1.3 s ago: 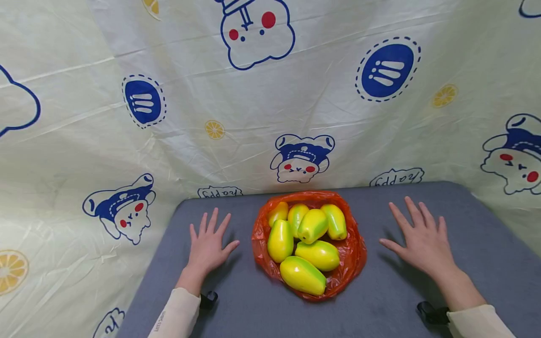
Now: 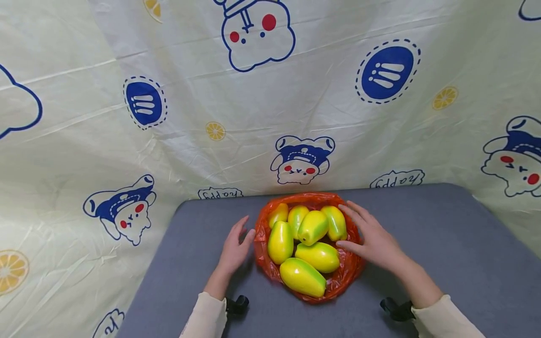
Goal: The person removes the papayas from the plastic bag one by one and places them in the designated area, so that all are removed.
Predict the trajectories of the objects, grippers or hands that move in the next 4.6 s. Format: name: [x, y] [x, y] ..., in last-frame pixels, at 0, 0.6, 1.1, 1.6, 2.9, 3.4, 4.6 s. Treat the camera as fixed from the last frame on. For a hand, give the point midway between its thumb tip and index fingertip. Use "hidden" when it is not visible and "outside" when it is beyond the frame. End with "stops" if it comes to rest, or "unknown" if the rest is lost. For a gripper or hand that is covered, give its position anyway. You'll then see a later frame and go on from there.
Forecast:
yellow-green papaya: [313, 227] [313, 227] [312, 227] [333, 212] [373, 223] stops
left hand: [262, 222] [272, 228] [272, 231] stops
right hand: [346, 223] [320, 225] [315, 227] [337, 215] [376, 213] [333, 225] [326, 247]

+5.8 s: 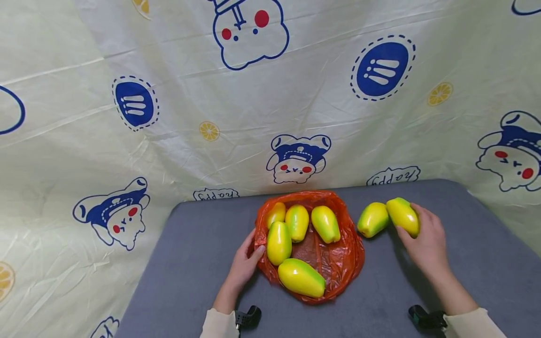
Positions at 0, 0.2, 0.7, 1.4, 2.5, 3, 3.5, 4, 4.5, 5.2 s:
long yellow-green papaya: [302, 278] [302, 278] [302, 278] [302, 278] [301, 277] [305, 272] [345, 239] [375, 244] [382, 250] [386, 252]
right hand: [413, 214] [416, 219] [414, 222] [383, 215] [306, 267] [311, 262] [350, 234] [380, 238] [388, 246] [375, 233]

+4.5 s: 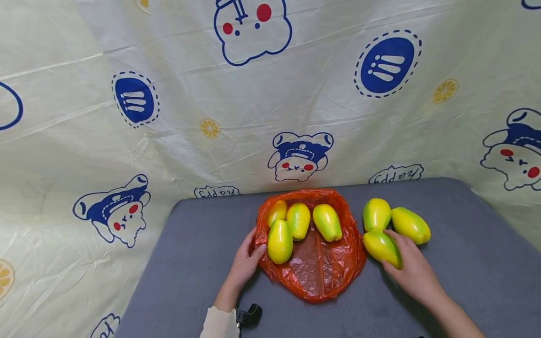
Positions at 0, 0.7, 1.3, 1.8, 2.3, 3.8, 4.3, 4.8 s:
yellow-green papaya: [327, 223] [327, 223] [327, 223] [326, 221] [325, 221] [392, 221] [430, 231] [450, 242]
right hand: [390, 245] [377, 232] [343, 224] [332, 219] [333, 221] [399, 222] [436, 231] [458, 241]

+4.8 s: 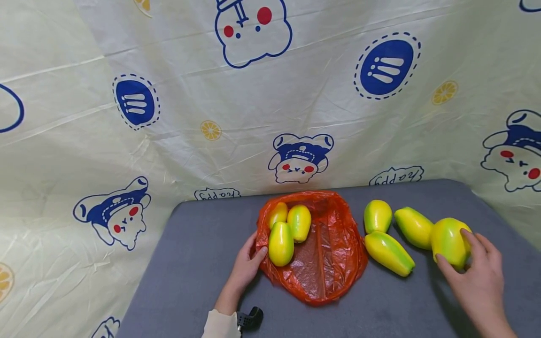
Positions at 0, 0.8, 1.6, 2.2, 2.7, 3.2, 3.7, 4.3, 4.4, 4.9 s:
yellow-green papaya: [451, 243] [448, 254] stops
left hand: [274, 236] [274, 236] [274, 236] [274, 236] [274, 236] [273, 235] [272, 234] [279, 225] [286, 225] [297, 234]
right hand: [460, 242] [455, 247] [434, 229] [374, 219] [350, 216] [348, 222] [352, 229] stops

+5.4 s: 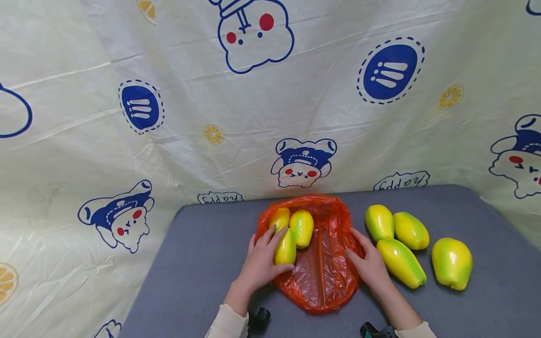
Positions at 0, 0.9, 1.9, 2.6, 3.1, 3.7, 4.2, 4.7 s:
yellow-green papaya: [284, 248] [283, 245] [248, 219] [240, 229] [242, 232] [245, 229] stops
left hand: [300, 244] [299, 241] [261, 214] [253, 223] [255, 225] [254, 218] [271, 209] [299, 216]

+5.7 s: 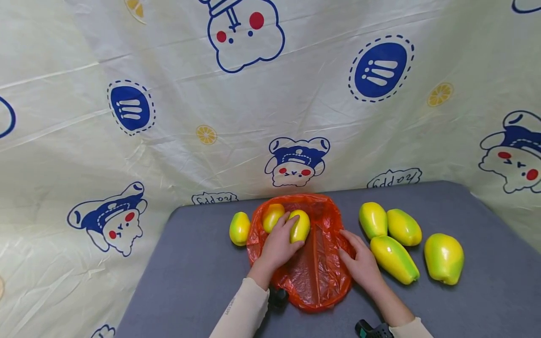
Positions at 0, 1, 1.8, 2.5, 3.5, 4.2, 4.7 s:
yellow-green papaya: [298, 228] [293, 228] [249, 227] [217, 233] [218, 242] stops
left hand: [311, 227] [303, 225] [261, 226] [228, 231] [230, 240] [242, 220] [280, 210]

